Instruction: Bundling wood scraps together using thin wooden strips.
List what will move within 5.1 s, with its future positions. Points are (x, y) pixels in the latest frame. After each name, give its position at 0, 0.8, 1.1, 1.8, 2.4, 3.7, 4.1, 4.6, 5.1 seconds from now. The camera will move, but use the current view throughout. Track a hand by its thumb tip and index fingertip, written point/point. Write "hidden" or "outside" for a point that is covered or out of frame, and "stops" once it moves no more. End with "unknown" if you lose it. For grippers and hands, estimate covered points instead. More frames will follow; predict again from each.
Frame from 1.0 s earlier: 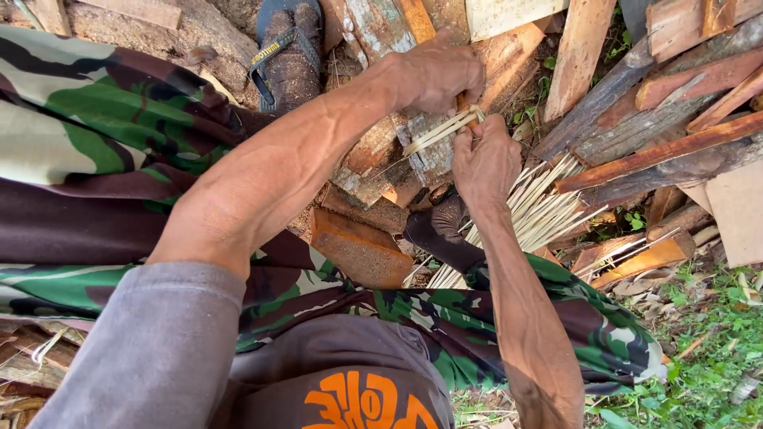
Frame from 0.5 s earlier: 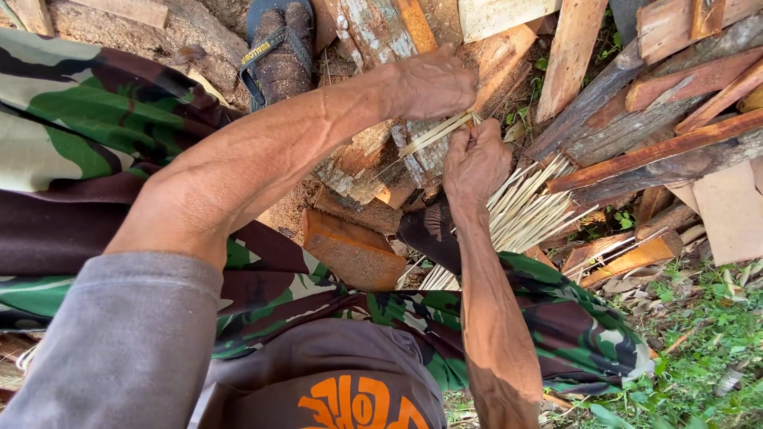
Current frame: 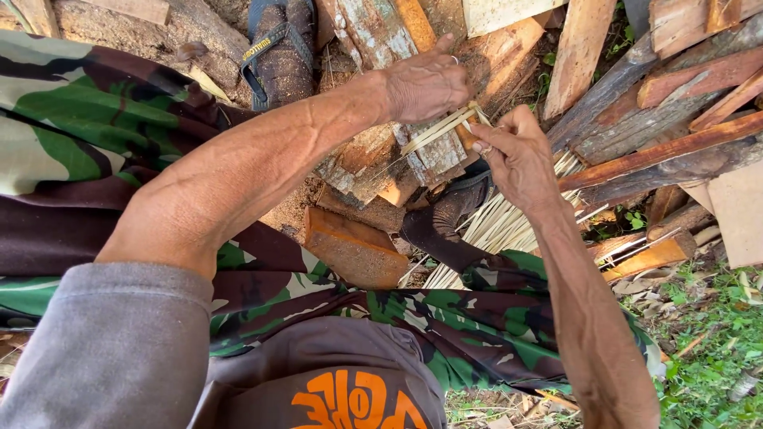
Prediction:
bundle of bark-covered wood scraps: (396, 60) (395, 60) (395, 59) (387, 58) (389, 59) (384, 40) (374, 42) (466, 55) (422, 89)
thin pale wooden tying strip: (446, 125) (445, 126) (444, 127) (441, 128) (445, 127) (440, 126) (411, 142) (368, 198) (329, 17)
left hand: (444, 99)/(443, 101) (441, 100)/(431, 102) (434, 106)/(429, 101) (437, 100)/(435, 101) (428, 94)/(434, 99) (445, 76)/(452, 78) outside/(311, 1) outside (501, 138)/(489, 97)
right hand: (479, 142)/(471, 130) (474, 130)/(476, 101) (468, 119)/(467, 112) (475, 123)/(468, 107) (488, 137)/(480, 112) (458, 131)/(459, 109) (402, 108)/(432, 40) (435, 158)/(518, 96) (455, 131)/(417, 119)

